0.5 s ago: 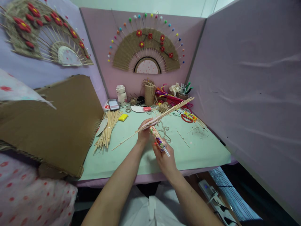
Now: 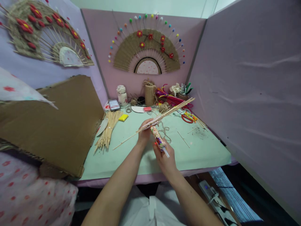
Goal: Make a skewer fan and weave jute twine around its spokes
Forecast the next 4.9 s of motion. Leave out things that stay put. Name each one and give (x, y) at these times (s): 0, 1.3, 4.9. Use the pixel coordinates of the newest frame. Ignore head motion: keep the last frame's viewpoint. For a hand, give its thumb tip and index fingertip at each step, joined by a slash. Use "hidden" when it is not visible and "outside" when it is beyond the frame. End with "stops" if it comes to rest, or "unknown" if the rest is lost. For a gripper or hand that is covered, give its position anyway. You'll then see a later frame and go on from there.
floral hot glue gun: (159, 139) (178, 134) (194, 140)
right hand: (155, 144)/(155, 146) (174, 138)/(176, 134) (153, 136)/(153, 131)

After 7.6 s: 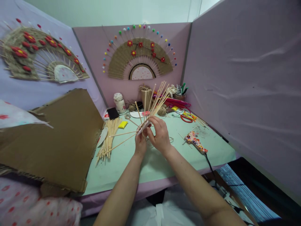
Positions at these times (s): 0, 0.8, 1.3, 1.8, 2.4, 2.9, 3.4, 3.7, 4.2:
floral hot glue gun: (195, 141) (195, 141) (195, 141) (195, 141) (195, 141) (195, 141) (195, 138) (194, 136) (158, 144)
length of jute twine: (168, 139) (169, 139) (170, 139) (162, 132) (166, 137) (155, 133) (163, 133) stops
right hand: (148, 129)/(147, 119) (148, 131)/(146, 123) (148, 132)/(146, 124) (147, 139)/(147, 138) (151, 126)/(151, 127) (155, 131)/(155, 132) (192, 141)/(200, 137) (192, 138)/(195, 135) (153, 151)/(153, 149)

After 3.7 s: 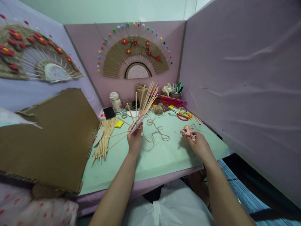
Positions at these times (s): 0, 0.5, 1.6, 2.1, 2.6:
floral hot glue gun: (189, 133) (151, 143) (144, 143) stops
right hand: (187, 135)/(190, 133) (147, 149)/(147, 147) (145, 148)/(144, 143) (146, 148)/(145, 146) (147, 149)/(147, 149)

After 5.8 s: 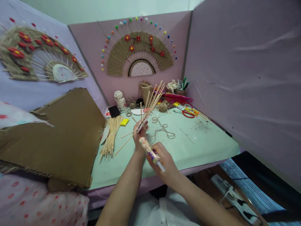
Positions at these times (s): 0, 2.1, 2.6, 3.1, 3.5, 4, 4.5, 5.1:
skewer fan with pink semicircle base: (142, 124) hidden hidden (133, 122) (135, 120) (151, 113) (154, 114) (150, 119)
floral hot glue gun: (150, 151) (199, 134) stops
length of jute twine: (163, 129) (163, 129) (163, 129) (163, 129) (163, 129) (163, 129) (144, 139) (134, 147)
right hand: (149, 156)/(148, 155) (137, 139)/(132, 135) (137, 141)/(133, 138) (148, 137)/(145, 133) (149, 124)/(148, 125) (160, 114)/(159, 113) (163, 116)/(164, 115) (159, 119)/(160, 118)

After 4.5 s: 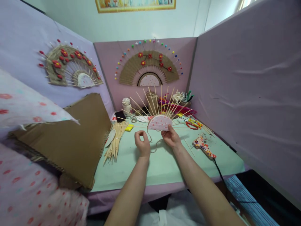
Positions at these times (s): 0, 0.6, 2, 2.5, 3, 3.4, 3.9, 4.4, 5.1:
skewer fan with pink semicircle base: (159, 122) (156, 126) (163, 120) (165, 129) (164, 127) (155, 123) (154, 126) (155, 126) (150, 126)
length of jute twine: (153, 143) (145, 149) (151, 138) (159, 152) (163, 148) (166, 145) (165, 148) (165, 148) (168, 142)
left hand: (144, 132)/(144, 132) (147, 133)/(144, 126) (142, 131)/(141, 131) (158, 135)/(162, 139) (164, 131)/(164, 130) (159, 127)/(156, 126) (158, 130)/(155, 129) (160, 132)/(157, 129) (158, 130)/(155, 129)
right hand: (168, 124)/(169, 124) (165, 127)/(166, 126) (170, 124)/(171, 123) (168, 125)/(163, 128) unknown

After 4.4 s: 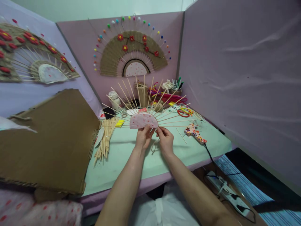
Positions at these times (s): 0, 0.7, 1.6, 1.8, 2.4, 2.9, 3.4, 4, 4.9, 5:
skewer fan with pink semicircle base: (144, 120) (138, 120) (136, 120) (138, 119) (139, 122) (136, 120) (136, 118) (147, 127) (140, 122) (140, 121)
length of jute twine: (155, 142) (158, 135) (160, 135) (159, 133) (159, 133) (162, 134) (169, 131) (164, 130) (157, 129) (157, 130)
left hand: (150, 125)/(147, 123) (147, 123)/(145, 123) (144, 123)/(142, 123) (143, 123)/(143, 122) (144, 126)/(146, 123) (145, 123)/(142, 122) (144, 123)/(141, 122) (150, 131)/(150, 130) (146, 124)/(145, 125) (146, 125)/(145, 125)
right hand: (158, 127)/(156, 129) (159, 139)/(159, 140) (166, 144)/(164, 141) (170, 142)/(169, 139) (159, 140)/(157, 137) (158, 146)/(158, 144) (182, 132)/(182, 132) (157, 124)/(157, 126) (155, 128)/(154, 129) (155, 128)/(155, 129)

